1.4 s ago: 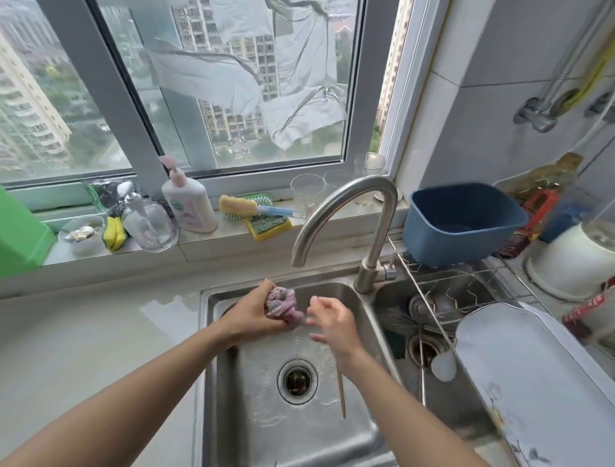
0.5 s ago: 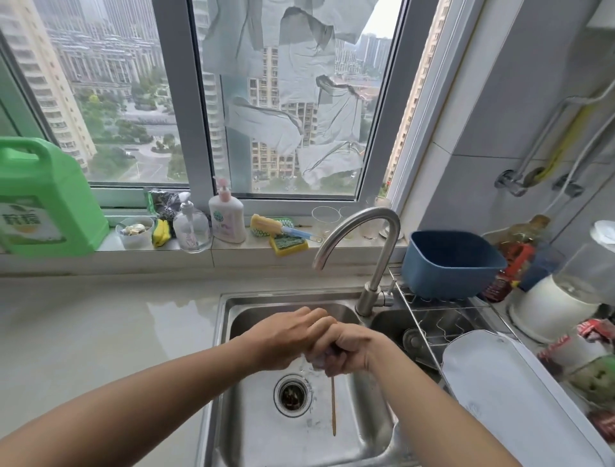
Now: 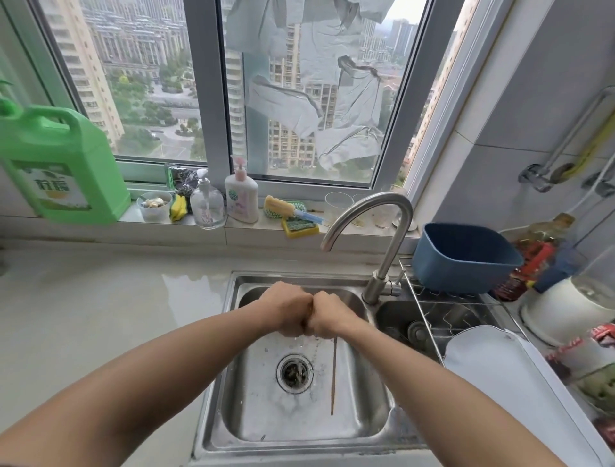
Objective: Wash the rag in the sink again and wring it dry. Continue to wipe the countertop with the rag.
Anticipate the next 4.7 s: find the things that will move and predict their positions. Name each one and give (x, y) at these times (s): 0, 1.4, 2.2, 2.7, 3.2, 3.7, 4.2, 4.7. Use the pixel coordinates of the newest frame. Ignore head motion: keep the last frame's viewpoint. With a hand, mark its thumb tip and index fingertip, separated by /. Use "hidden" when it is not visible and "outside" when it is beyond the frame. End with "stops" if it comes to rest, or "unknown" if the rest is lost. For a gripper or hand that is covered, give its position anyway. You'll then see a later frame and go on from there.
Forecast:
pink rag: hidden (349, 326) (298, 309) (244, 293) (95, 351) (100, 446) (120, 434) (207, 281)
left hand: (302, 319)/(300, 316) (327, 324)/(345, 301) (304, 324)/(292, 316) (230, 290)/(225, 286) (44, 354)/(6, 366) outside/(14, 459) outside outside
right hand: (310, 330)/(310, 325) (322, 331)/(344, 327) (300, 314)/(309, 294) (276, 286)/(268, 301) (192, 325)/(181, 332) (114, 445)/(132, 412) outside/(87, 449) (188, 284)/(196, 271)

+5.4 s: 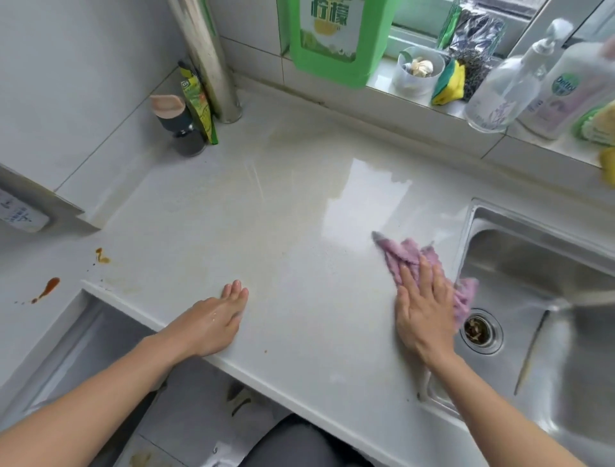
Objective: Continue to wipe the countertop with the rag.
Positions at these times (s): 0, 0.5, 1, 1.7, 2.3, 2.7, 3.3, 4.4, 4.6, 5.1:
pink rag: (425, 276) (248, 325) (383, 227) (248, 282) (243, 183) (322, 198) (130, 270) (124, 247) (78, 266) outside
left hand: (236, 309)/(245, 283) (216, 311)/(228, 284) (191, 287)/(192, 255) (182, 251)/(187, 242) (163, 259)/(168, 236) (161, 265)/(170, 240) (25, 321)/(42, 296) (136, 254)/(112, 229) (88, 272)/(61, 253) outside
right hand: (402, 292)/(406, 266) (206, 340)/(217, 303) (377, 229)/(395, 215) (241, 297)/(233, 271) (221, 188)/(230, 169) (306, 199)/(316, 185) (108, 287)/(120, 255) (192, 259)/(207, 237) (142, 270)/(157, 246) (73, 292)/(102, 268)

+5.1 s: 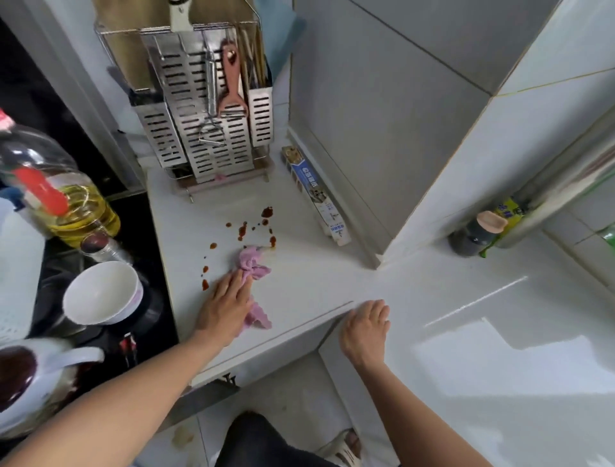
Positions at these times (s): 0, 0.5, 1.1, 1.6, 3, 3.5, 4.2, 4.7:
pink rag: (250, 284) (296, 284) (276, 278) (288, 217) (264, 205) (220, 201) (279, 258) (222, 287)
left hand: (246, 314)/(248, 270) (286, 304)/(297, 287) (242, 317)/(211, 290) (232, 347)/(187, 283) (230, 342)/(181, 284) (231, 342)/(182, 283) (233, 345)/(181, 286) (232, 317)/(215, 284)
right hand: (355, 312)/(373, 304) (295, 297)/(298, 271) (284, 283)/(279, 277) (278, 212)/(292, 212) (253, 207)/(277, 188) (218, 216)/(213, 207) (284, 272)/(270, 253) (240, 277)/(225, 261)

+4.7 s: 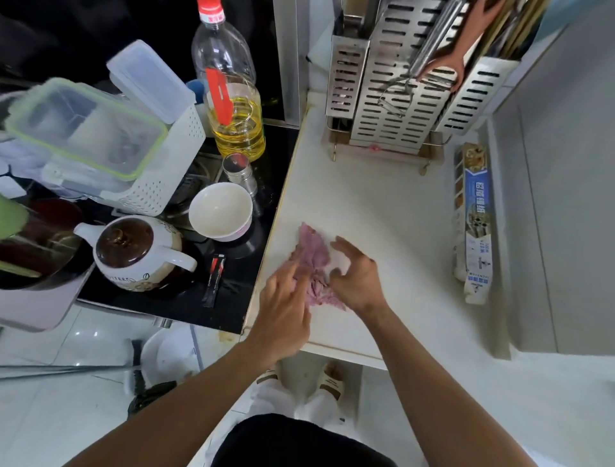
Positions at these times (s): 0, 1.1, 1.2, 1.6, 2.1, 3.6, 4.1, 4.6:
pink rag: (315, 269) (399, 226) (377, 190) (379, 201) (369, 292) (330, 210) (400, 313) (336, 267)
left hand: (308, 303)/(310, 262) (389, 252)/(404, 235) (379, 216)/(390, 189) (374, 225)/(388, 209) (356, 293)/(372, 274) (281, 257)/(283, 230) stops
right hand: (337, 270)/(332, 243) (408, 284)/(433, 260) (408, 284)/(431, 260) (409, 278)/(432, 259) (375, 290)/(387, 262) (301, 226)/(296, 212) (362, 320)/(360, 293) (297, 284)/(295, 252)

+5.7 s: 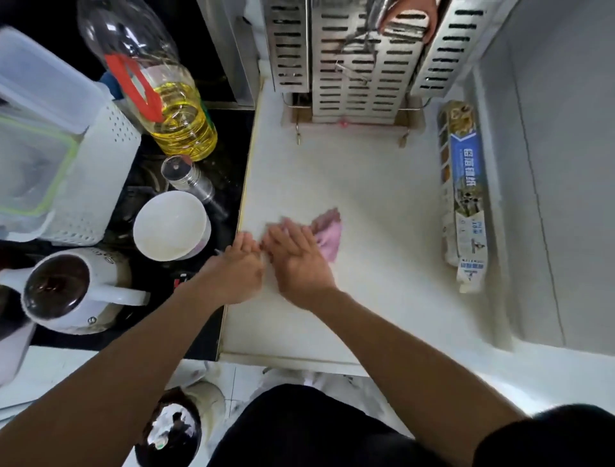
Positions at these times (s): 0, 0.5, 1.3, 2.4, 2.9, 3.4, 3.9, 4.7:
pink rag: (313, 239) (336, 289) (323, 180) outside outside outside outside outside
left hand: (257, 264)/(251, 241) (373, 332)/(388, 296) (349, 199)/(341, 157) outside outside/(599, 466) outside outside outside
right hand: (282, 262)/(271, 236) (411, 326)/(415, 304) (422, 337)/(443, 314) outside outside outside outside outside

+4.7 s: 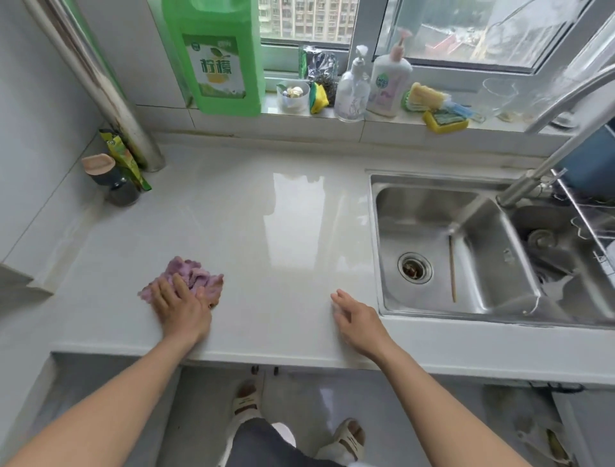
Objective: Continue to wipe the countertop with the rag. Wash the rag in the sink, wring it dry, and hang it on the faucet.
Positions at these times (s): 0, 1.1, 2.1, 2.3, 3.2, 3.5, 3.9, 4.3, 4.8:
pink rag: (185, 283) (355, 224) (391, 256) (444, 266) (494, 177) (497, 180) (483, 200) (478, 198) (489, 174)
steel faucet lever handle: (551, 184) (551, 184) (551, 184) (551, 184) (555, 184) (560, 188) (570, 184) stops
left hand: (198, 295)/(176, 284) (366, 234)/(349, 221) (399, 261)/(391, 253) (452, 258)/(451, 261) (505, 139)/(495, 152) (507, 163)/(504, 165) (478, 195)/(483, 182) (474, 195)/(467, 176) (461, 175)/(462, 173)
right hand: (339, 313)/(333, 294) (443, 302)/(433, 308) (490, 288)/(482, 293) (530, 258)/(521, 263) (569, 188)/(561, 169) (577, 193)/(570, 177) (534, 185)/(520, 182) (495, 193)/(499, 190) (520, 158)/(520, 152)

